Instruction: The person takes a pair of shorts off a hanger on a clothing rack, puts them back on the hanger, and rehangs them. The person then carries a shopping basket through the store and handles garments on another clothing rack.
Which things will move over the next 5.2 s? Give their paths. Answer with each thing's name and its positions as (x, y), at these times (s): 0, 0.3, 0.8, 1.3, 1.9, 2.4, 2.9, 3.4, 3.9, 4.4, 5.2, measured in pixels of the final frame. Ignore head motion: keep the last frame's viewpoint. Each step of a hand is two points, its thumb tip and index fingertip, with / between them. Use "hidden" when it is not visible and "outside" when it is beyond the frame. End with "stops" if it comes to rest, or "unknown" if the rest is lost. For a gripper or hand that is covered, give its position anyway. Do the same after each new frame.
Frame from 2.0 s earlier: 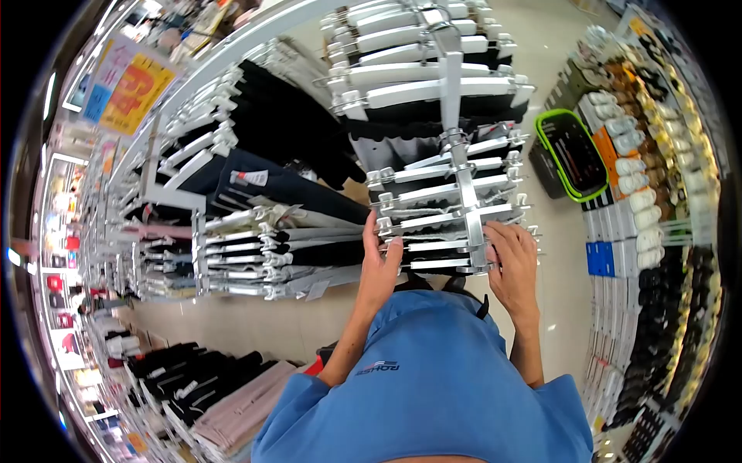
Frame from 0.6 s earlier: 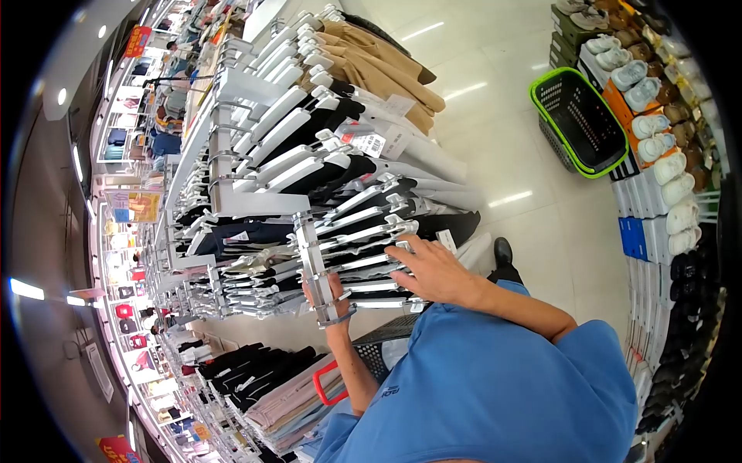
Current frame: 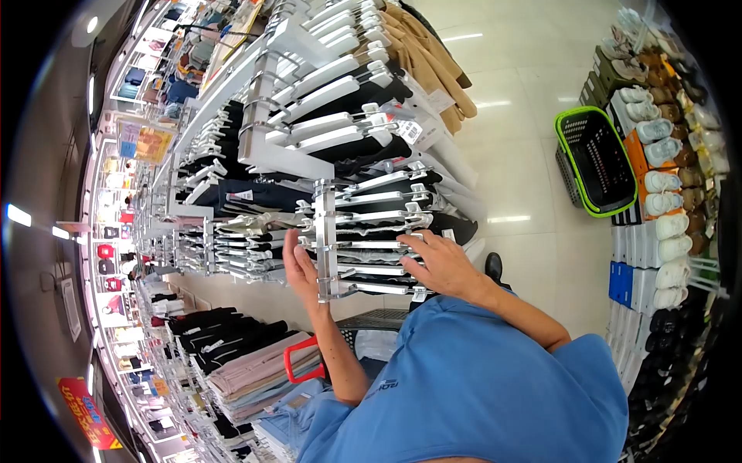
gray sweatpants with black waistband on white clip hanger: (354, 147) (354, 147) (354, 147) (354, 147) (354, 147) (354, 147) (328, 183) (322, 187) (321, 190) (334, 178) (345, 167)
left hand: (301, 246)/(292, 231) (291, 254)/(294, 230) (340, 247)/(309, 224) (337, 249)/(305, 226) (343, 246)/(304, 221) (250, 118)/(209, 125) (269, 84)/(258, 106) (290, 89)/(260, 92) (289, 88)/(260, 106) (289, 95)/(259, 121) (269, 84)/(241, 103)
right hand: (407, 264)/(404, 239) (405, 264)/(403, 241) (403, 265)/(399, 242) (414, 266)/(409, 249) (376, 154)/(362, 120) (380, 152)/(353, 137) (392, 168)/(359, 150) (411, 169)/(367, 143) (411, 170)/(370, 145) (406, 152)/(368, 126) (372, 141)/(354, 109)

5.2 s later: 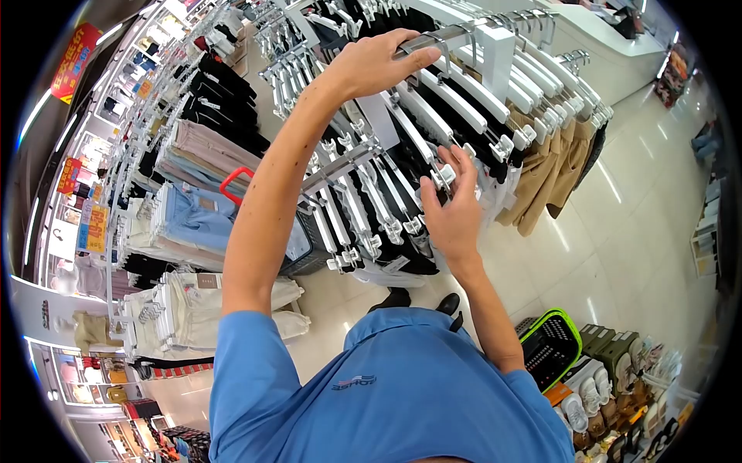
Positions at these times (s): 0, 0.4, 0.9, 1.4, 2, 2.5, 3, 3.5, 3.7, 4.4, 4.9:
gray sweatpants with black waistband on white clip hanger: (412, 148) (409, 151) (414, 140) (416, 137) (425, 144) (457, 201) (487, 244) (531, 297) (531, 340) (522, 392) (480, 378)
left hand: (434, 59)/(410, 34) (431, 54)/(405, 34) (402, 25)/(400, 25) (359, 7)/(409, 23) (359, 11)/(387, 29) (391, 34)/(394, 47) (390, 30)/(394, 55) (397, 33)/(405, 54) (401, 33)/(413, 51) (408, 29)/(403, 18) (488, 332)/(547, 212)
right hand: (427, 179)/(451, 149) (418, 173)/(426, 143) (432, 167)/(440, 148) (435, 163)/(444, 146) (462, 161)/(468, 145) (523, 223)/(528, 203) (586, 297)/(592, 268) (608, 428)/(628, 399) outside/(601, 462) unknown

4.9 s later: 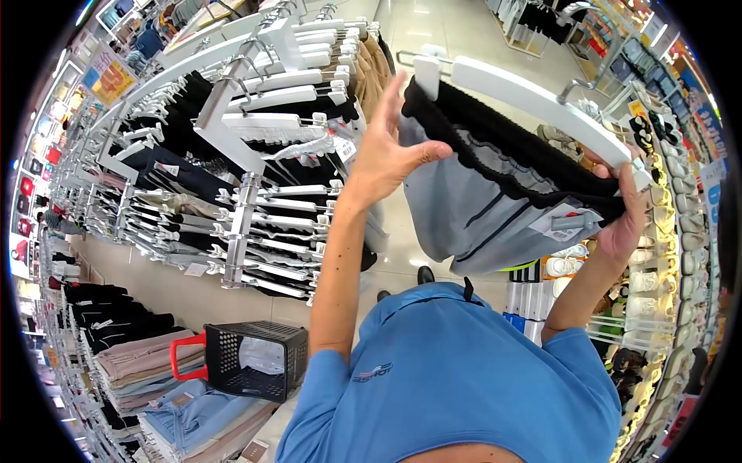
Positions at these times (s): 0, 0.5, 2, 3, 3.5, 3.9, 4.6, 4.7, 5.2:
gray sweatpants with black waistband on white clip hanger: (493, 191) (480, 184) (460, 202) (456, 203) (456, 199) (461, 204) (474, 206) (471, 202) (463, 206)
left hand: (456, 151)/(401, 71) (413, 124)/(412, 110) (376, 134)/(390, 148) (447, 218)/(443, 207) (436, 222)/(439, 215) (457, 228)/(449, 208) (467, 210)/(461, 190) (461, 200)/(457, 186) (429, 196)/(447, 188)
right hand: (629, 168)/(617, 137) (588, 150)/(573, 129) (549, 163)/(518, 151) (556, 165)/(524, 148) (558, 164)/(527, 147) (555, 167)/(525, 151) (546, 183)/(525, 165) (533, 191)/(515, 171) (436, 266)/(436, 233)

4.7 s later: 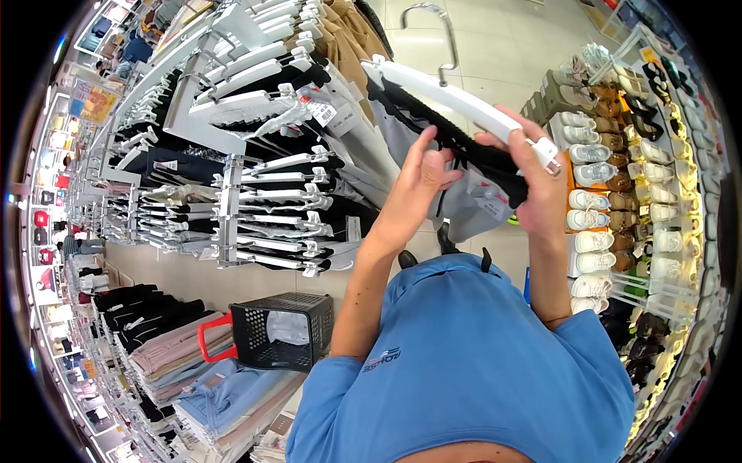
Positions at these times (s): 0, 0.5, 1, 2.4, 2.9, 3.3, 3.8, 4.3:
gray sweatpants with black waistband on white clip hanger: (446, 150) (444, 156) (440, 150) (379, 130) (425, 119) (437, 95) (460, 121) (483, 138)
left hand: (430, 150)/(437, 135) (403, 149)/(426, 138) (420, 154)/(409, 138) (314, 146)/(297, 136) (411, 112)/(395, 103) (443, 94)/(440, 85) (490, 110)/(480, 93) (460, 166)/(467, 158)
right hand: (518, 131)/(497, 111) (419, 226)/(410, 189) (428, 228)/(416, 190) (474, 112)/(469, 116) (470, 120)/(458, 121) (455, 185)/(456, 128) (542, 121)/(539, 109) (570, 117)/(558, 109)

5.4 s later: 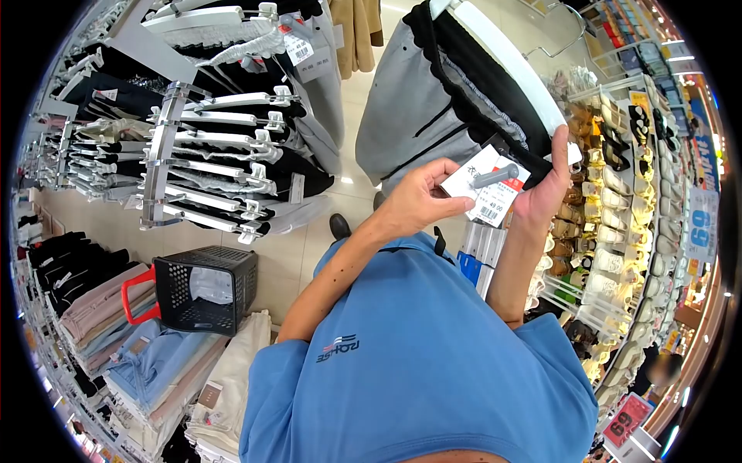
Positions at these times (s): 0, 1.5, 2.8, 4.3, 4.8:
gray sweatpants with black waistband on white clip hanger: (446, 122) (437, 124) (487, 119) (513, 131) (514, 148)
left hand: (474, 206)/(472, 180) (456, 193)/(425, 122) (381, 154)/(395, 163) (363, 123)/(355, 96) (430, 204)/(441, 199)
right hand: (566, 133)/(547, 111) (571, 159)/(552, 140) (645, 174)/(633, 148) (665, 187)/(646, 153) (628, 164)/(612, 137)

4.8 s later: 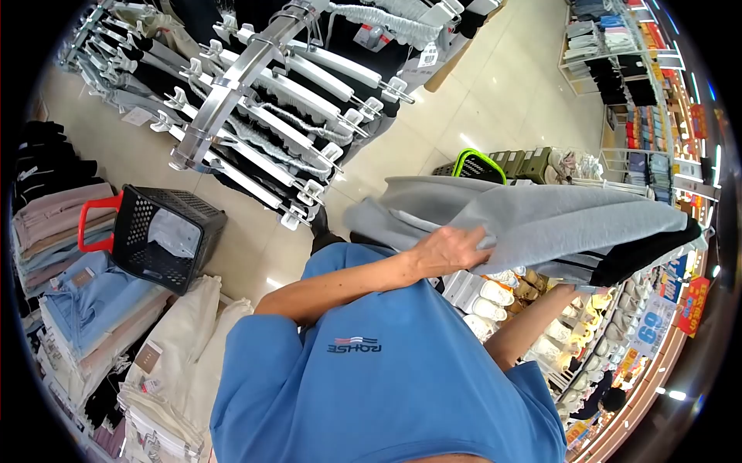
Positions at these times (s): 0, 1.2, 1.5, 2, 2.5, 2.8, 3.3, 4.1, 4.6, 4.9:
gray sweatpants with black waistband on white clip hanger: (551, 229) (515, 199) (491, 189) (501, 168) (510, 145) (501, 146) (506, 145) (475, 102) (457, 64) (432, 24)
left hand: (474, 250)/(485, 250) (416, 200)/(413, 159) (426, 215)/(432, 189) (469, 179)/(476, 160) (441, 92)/(439, 66) (430, 100)/(423, 86) (418, 71)/(416, 58) (395, 29)/(375, 17) (426, 28)/(360, 6) (401, 54)/(348, 24)
right hand: (622, 271)/(616, 245) (607, 268)/(602, 241) (593, 254)/(588, 231) (586, 207)/(577, 185) (581, 171)/(565, 152) (573, 165)/(558, 148) (566, 156)/(546, 139) (530, 115)/(518, 100) (502, 76)/(492, 57) (506, 36)/(490, 20)

